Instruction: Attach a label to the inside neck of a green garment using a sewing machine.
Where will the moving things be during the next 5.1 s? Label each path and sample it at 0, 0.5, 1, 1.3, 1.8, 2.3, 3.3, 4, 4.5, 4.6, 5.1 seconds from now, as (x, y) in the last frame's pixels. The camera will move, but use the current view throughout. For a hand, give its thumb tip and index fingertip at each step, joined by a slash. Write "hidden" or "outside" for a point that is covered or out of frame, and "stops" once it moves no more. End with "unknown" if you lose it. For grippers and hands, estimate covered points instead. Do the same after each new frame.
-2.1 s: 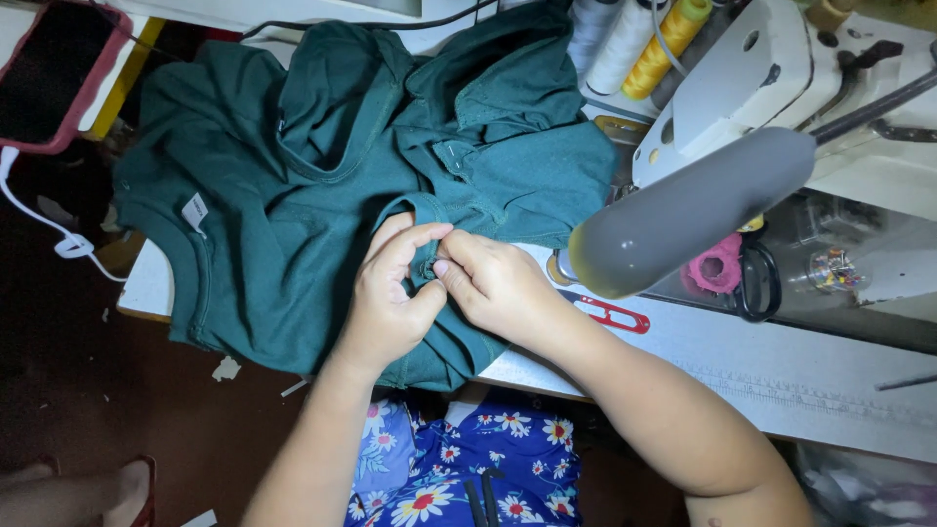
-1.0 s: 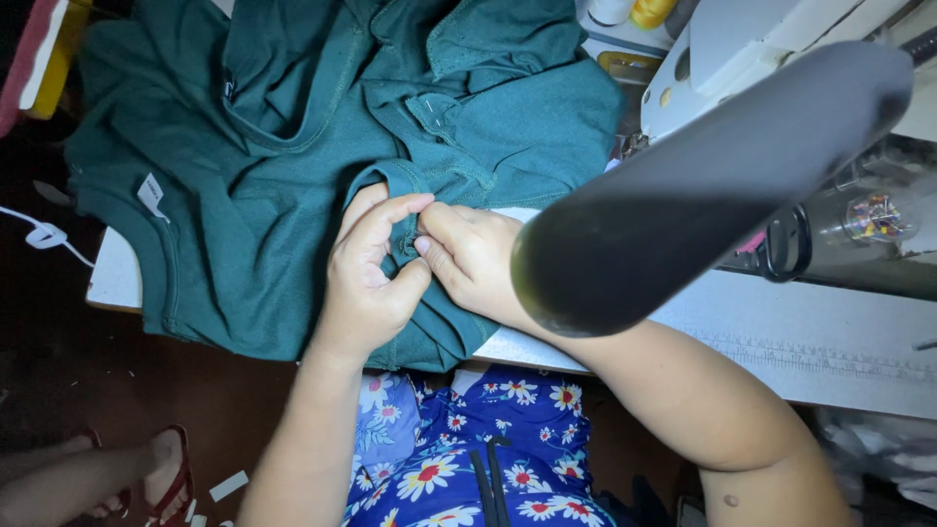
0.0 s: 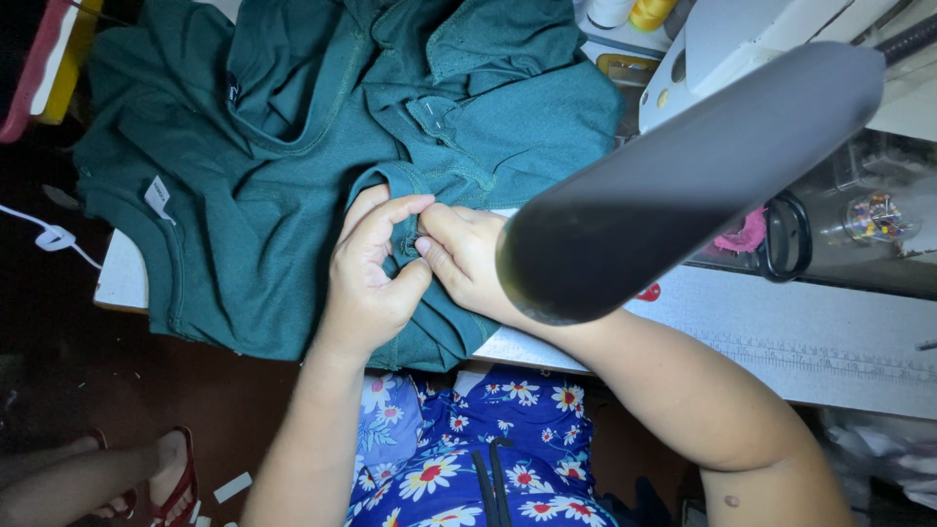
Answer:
green T-shirt: (332, 167) (332, 167) (333, 165) (329, 166) (302, 132) (314, 160) stops
left hand: (416, 262)/(428, 201) (415, 263)/(427, 201) (416, 262)/(425, 201) (421, 273)/(376, 194) (434, 260)/(403, 200) (420, 244)/(411, 221) (400, 259)/(403, 203) (397, 264)/(402, 201) (414, 245)/(405, 220) (415, 247)/(398, 223) (417, 241)/(411, 234)
right hand: (419, 240)/(432, 247) (420, 241)/(430, 247) (419, 242)/(423, 246) (392, 235)/(397, 239) (408, 236)/(412, 242) (384, 223)/(388, 229) (396, 227)/(400, 235) (394, 227)/(400, 237) (389, 227)/(395, 239) stops

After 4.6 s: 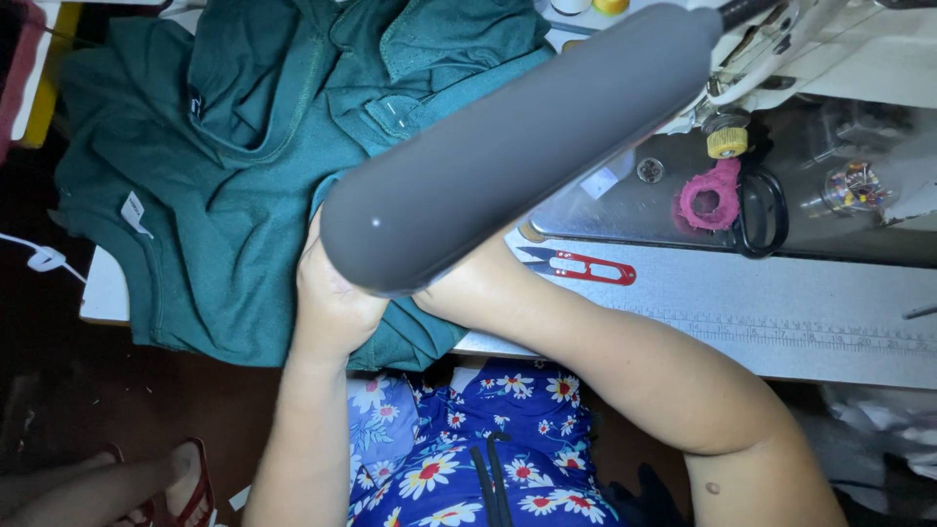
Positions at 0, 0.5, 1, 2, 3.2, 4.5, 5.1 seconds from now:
green T-shirt: (300, 170) (301, 172) (299, 173) (270, 122) (272, 154) (264, 140) (273, 94)
left hand: (409, 248)/(390, 224) (410, 241)/(404, 235) (403, 240)/(390, 225) (408, 248)/(416, 238) (403, 245)/(418, 223) (403, 255)/(415, 221) (410, 265)/(402, 220)
right hand: (387, 236)/(394, 248) (383, 231)/(390, 244) (391, 242)/(398, 255) (403, 245)/(391, 239) (406, 246)/(413, 269) (397, 250)/(403, 261) (406, 257)/(390, 247)

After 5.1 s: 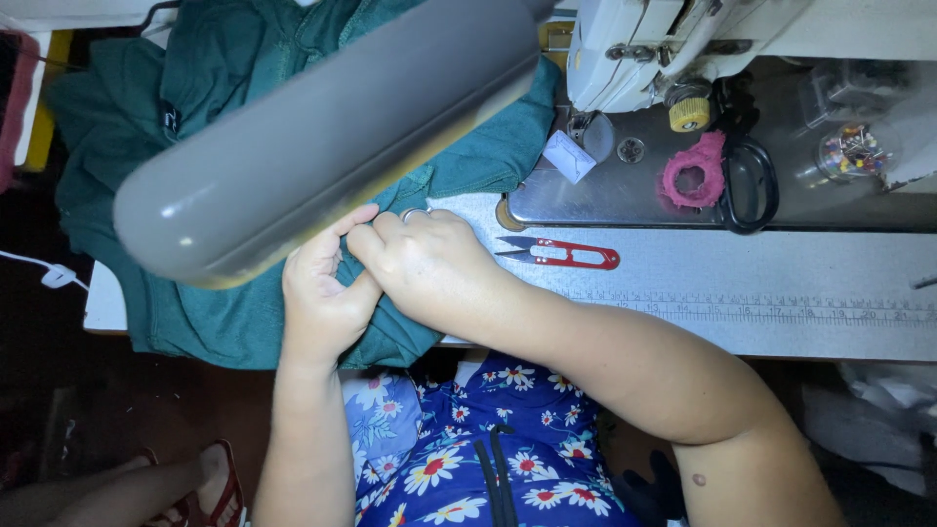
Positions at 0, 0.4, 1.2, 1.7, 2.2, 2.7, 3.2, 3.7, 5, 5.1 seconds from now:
green T-shirt: (234, 95) (230, 106) (310, 184) (310, 183) (274, 187) (287, 193) (300, 192) (294, 193) (281, 197) (280, 197)
razor blade: hidden hidden hidden hidden (370, 240) (372, 228) (384, 218) (380, 231) (391, 245) (394, 250)
left hand: (387, 255)/(374, 211) (389, 253)/(378, 205) (379, 268)/(355, 223) (378, 270)/(355, 222) (369, 263)/(353, 208) (359, 256)/(315, 195) (374, 266)/(308, 191) (380, 268)/(313, 185) (398, 296)/(351, 215) (400, 300)/(353, 214)
right hand: (382, 248)/(366, 239) (381, 249)/(367, 240) (367, 253)/(360, 251) (362, 255)/(350, 245) (377, 241)/(375, 243) (384, 217)/(401, 231) (390, 223)/(414, 232) (386, 226)/(402, 234) (388, 236)/(410, 246) (390, 240)/(413, 250)

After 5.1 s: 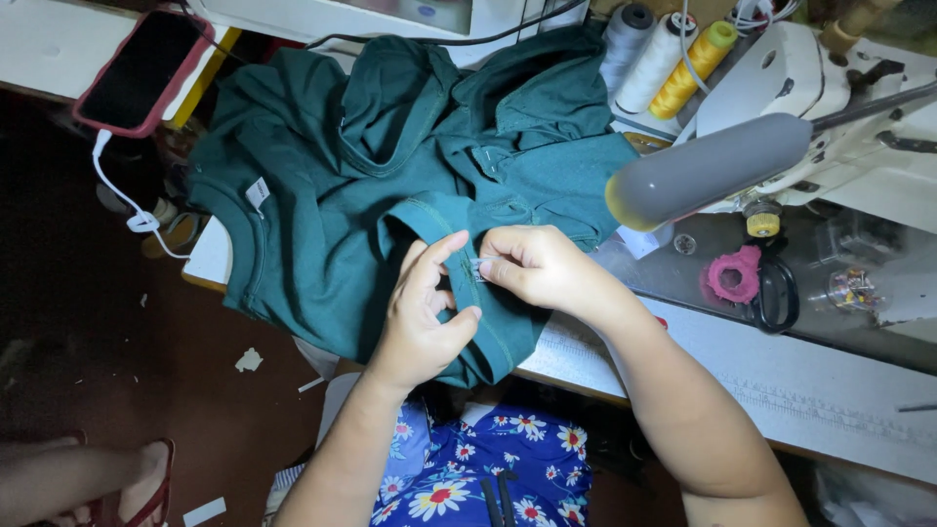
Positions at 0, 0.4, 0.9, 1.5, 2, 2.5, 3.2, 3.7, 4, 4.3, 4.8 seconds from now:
left hand: (475, 312)/(462, 231) (476, 317)/(459, 229) (477, 317)/(457, 225) (476, 318)/(453, 227) (477, 318)/(453, 221) (476, 315)/(446, 224) (469, 303)/(436, 219) (468, 296)/(455, 257) (459, 292)/(441, 242) (463, 286)/(387, 209) (463, 293)/(440, 225)
right hand: (480, 261)/(495, 274) (475, 258)/(486, 277) (477, 262)/(494, 280) (477, 268)/(499, 283) (469, 262)/(483, 277) (465, 263)/(472, 265) (465, 260)/(472, 265) (464, 263)/(471, 268) stops

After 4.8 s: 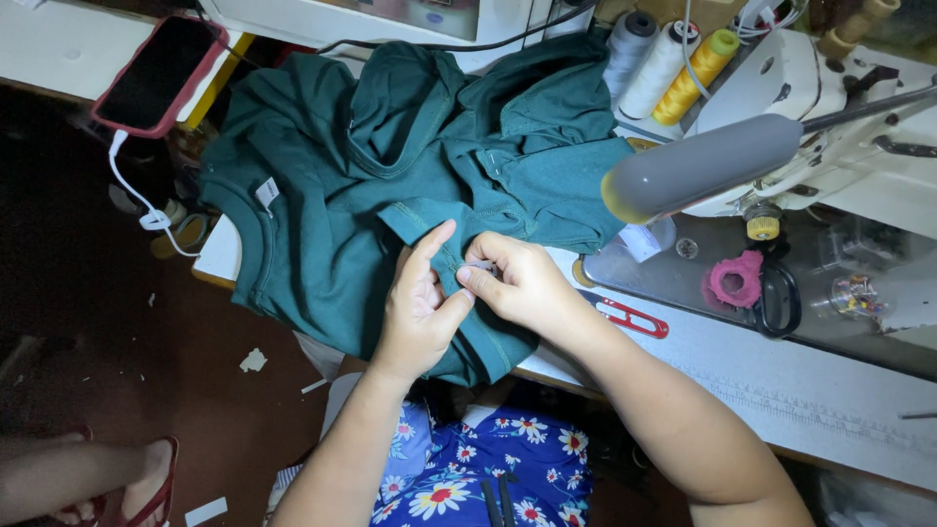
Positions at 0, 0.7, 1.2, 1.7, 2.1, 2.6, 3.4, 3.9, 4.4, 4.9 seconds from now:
left hand: (465, 295)/(443, 228) (461, 295)/(451, 244) (458, 295)/(447, 248) (456, 293)/(448, 250) (456, 291)/(449, 251) (459, 294)/(453, 256) stops

